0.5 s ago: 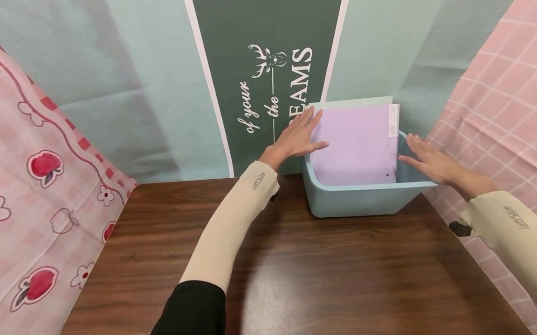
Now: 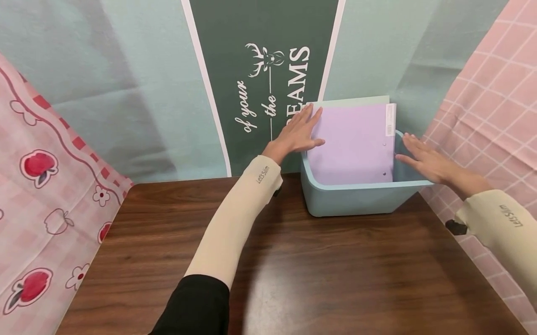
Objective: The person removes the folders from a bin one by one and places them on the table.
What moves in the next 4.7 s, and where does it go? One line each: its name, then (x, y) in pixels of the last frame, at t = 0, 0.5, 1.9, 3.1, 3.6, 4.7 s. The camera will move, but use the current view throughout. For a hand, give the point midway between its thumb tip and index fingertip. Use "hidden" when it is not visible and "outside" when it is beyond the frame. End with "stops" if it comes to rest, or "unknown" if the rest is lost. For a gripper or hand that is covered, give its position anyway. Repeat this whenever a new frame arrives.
purple folder: (351, 149) (351, 149) (351, 149) (355, 147) (360, 145) (354, 129)

